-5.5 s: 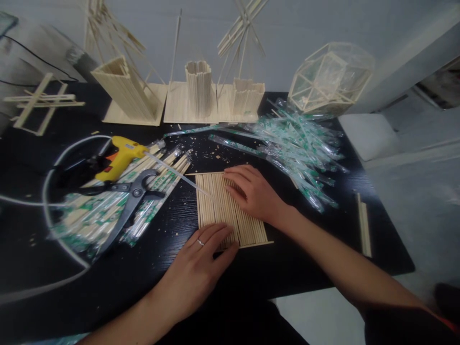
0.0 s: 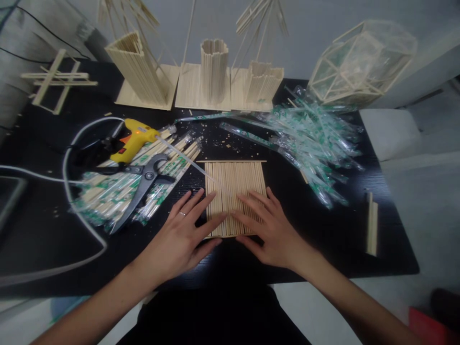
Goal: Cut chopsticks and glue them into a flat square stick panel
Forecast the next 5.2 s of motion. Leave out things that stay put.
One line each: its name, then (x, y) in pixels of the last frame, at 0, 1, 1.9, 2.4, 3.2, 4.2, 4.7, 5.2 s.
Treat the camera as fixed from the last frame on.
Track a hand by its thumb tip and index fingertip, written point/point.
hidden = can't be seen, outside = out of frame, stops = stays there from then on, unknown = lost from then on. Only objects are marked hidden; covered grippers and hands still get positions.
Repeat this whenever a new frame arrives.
left hand: (216, 236)/(226, 215) (233, 243)/(245, 231) (213, 235)/(214, 203) (225, 237)/(235, 227) (234, 238)/(240, 239) (197, 215)/(204, 198) (201, 215)/(209, 197) (201, 216)/(211, 197)
right hand: (240, 234)/(232, 213) (263, 166)/(256, 159) (267, 178)/(258, 165) (247, 163)/(233, 156) (240, 159)/(230, 160) (276, 198)/(267, 191) (271, 202)/(265, 194) (272, 204)/(264, 196)

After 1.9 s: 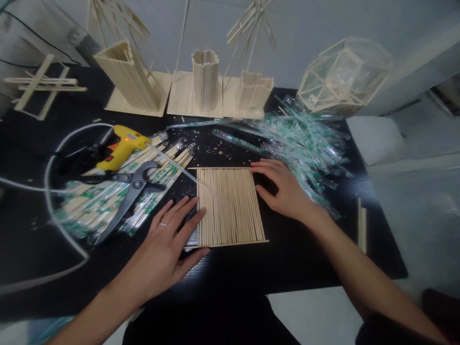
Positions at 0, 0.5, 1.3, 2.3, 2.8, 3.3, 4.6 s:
left hand: (204, 245)/(205, 211) (217, 247)/(226, 237) (226, 248)/(232, 249) (188, 224)/(195, 206) (192, 224)/(200, 205) (192, 225)/(203, 205) (196, 227)/(207, 207)
right hand: (259, 185)/(250, 172) (239, 170)/(225, 163) (232, 166)/(222, 167) (268, 205)/(259, 198) (263, 209)/(257, 202) (264, 211)/(256, 204) (265, 213)/(252, 205)

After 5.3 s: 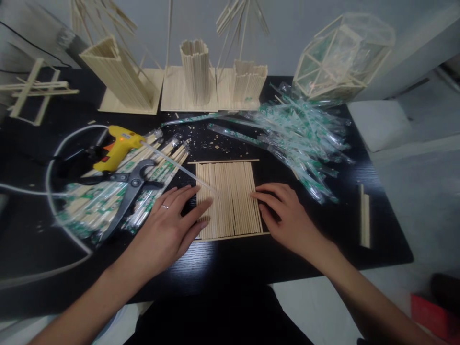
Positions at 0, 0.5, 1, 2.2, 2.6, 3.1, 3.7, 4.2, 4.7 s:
left hand: (203, 220)/(210, 202) (205, 222)/(213, 201) (193, 218)/(200, 196) (200, 239)/(208, 211) (201, 238)/(207, 209) (201, 239)/(205, 209) (200, 240)/(204, 208) (202, 240)/(208, 216) (202, 239)/(209, 218)
right hand: (264, 205)/(252, 197) (263, 204)/(251, 195) (246, 224)/(244, 210) (222, 239)/(210, 222) (222, 238)/(210, 223) (222, 238)/(210, 222) (244, 233)/(241, 210) (246, 239)/(239, 211) (247, 237)/(240, 213)

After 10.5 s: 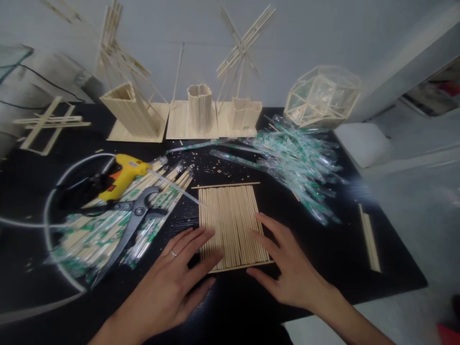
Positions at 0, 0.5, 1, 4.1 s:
yellow hot glue gun: (126, 174) (126, 174) (126, 174) (154, 283)
left hand: (206, 275)/(222, 254) (211, 277)/(229, 254) (202, 267)/(217, 249) (157, 288)/(160, 287)

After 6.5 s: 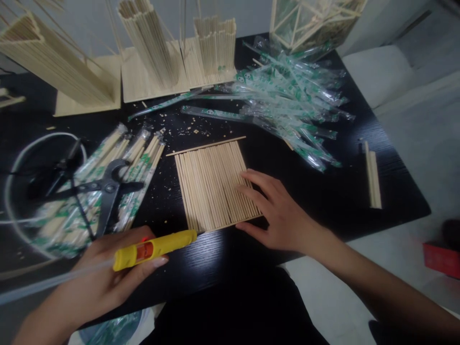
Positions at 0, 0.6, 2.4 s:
yellow hot glue gun: (155, 249) (166, 245) (180, 240)
left hand: (157, 251)/(146, 259) (171, 248)/(161, 253) (190, 247)/(177, 248)

